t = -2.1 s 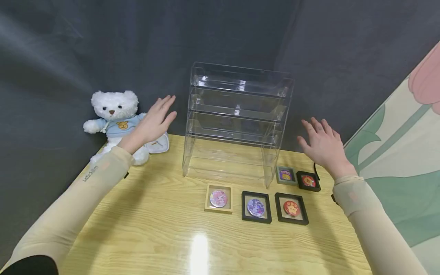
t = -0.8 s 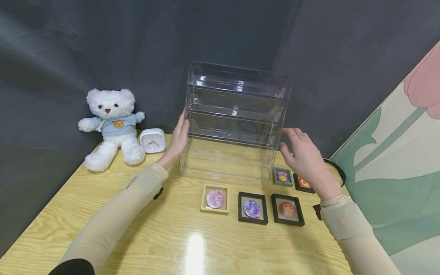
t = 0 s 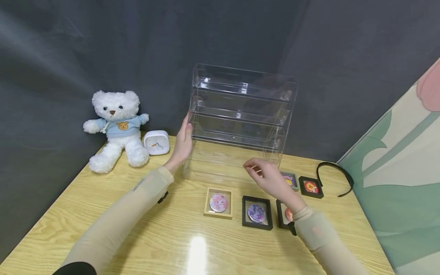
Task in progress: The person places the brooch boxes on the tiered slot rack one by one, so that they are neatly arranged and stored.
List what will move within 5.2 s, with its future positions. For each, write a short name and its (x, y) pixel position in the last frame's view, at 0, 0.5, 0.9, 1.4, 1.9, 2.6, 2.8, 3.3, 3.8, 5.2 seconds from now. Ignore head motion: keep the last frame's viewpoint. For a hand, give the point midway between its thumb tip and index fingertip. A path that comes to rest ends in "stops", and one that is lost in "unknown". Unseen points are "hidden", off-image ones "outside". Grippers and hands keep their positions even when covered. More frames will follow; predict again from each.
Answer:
yellow frame box with pink brooch: (219, 203) (219, 203) (219, 203) (219, 203) (219, 203) (218, 202) (218, 204) (219, 202) (219, 198) (229, 143)
right hand: (250, 168) (237, 182) (235, 187) (233, 196) (234, 192) (232, 191) (233, 192) (231, 187) (231, 184) (245, 132)

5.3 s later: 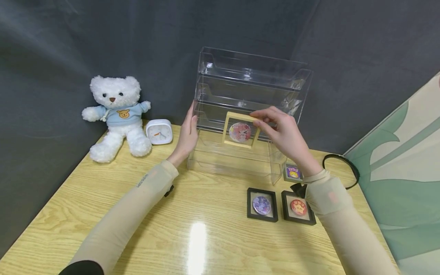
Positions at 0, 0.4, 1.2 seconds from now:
yellow frame box with pink brooch: (241, 131) (245, 113) (248, 73)
right hand: (257, 119) (263, 100) (268, 59)

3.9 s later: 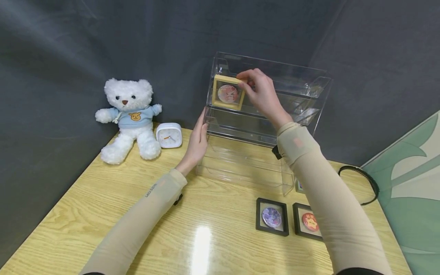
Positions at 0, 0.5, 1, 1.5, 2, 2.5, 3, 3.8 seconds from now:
right hand: (243, 81) (244, 82) (273, 92) (304, 163) (296, 195) (289, 204) stops

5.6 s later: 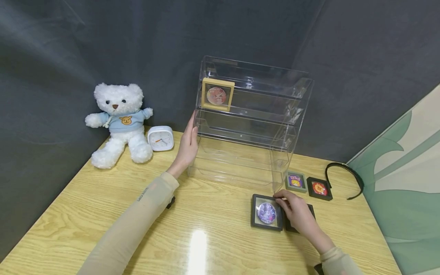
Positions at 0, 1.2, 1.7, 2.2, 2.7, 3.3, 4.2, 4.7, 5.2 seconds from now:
black frame box with purple brooch: (267, 212) (265, 212) (265, 203) (266, 187) (266, 173) (266, 162) (270, 133) (267, 112) (267, 90)
right hand: (280, 198) (279, 196) (281, 191) (284, 177) (285, 162) (285, 152) (290, 121) (289, 98) (289, 76)

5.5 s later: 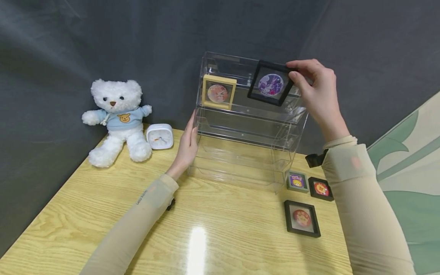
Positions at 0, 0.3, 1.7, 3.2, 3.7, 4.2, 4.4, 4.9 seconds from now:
black frame box with purple brooch: (271, 83) (268, 81) (253, 97) stops
right hand: (293, 68) (289, 66) (269, 83) (272, 88) (308, 115) (320, 189) (318, 205) (319, 219)

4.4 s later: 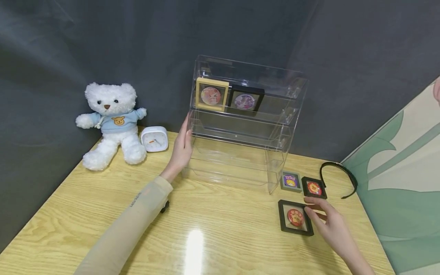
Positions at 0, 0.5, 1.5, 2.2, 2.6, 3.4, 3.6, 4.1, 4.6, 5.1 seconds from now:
black frame box with red star brooch: (296, 218) (296, 218) (296, 218) (298, 224) (298, 225) (298, 221) (297, 216) (299, 208) (301, 176) (304, 134)
right hand: (310, 204) (312, 218) (311, 209) (310, 212) (309, 213) (311, 207) (312, 204) (317, 197) (322, 165) (327, 123)

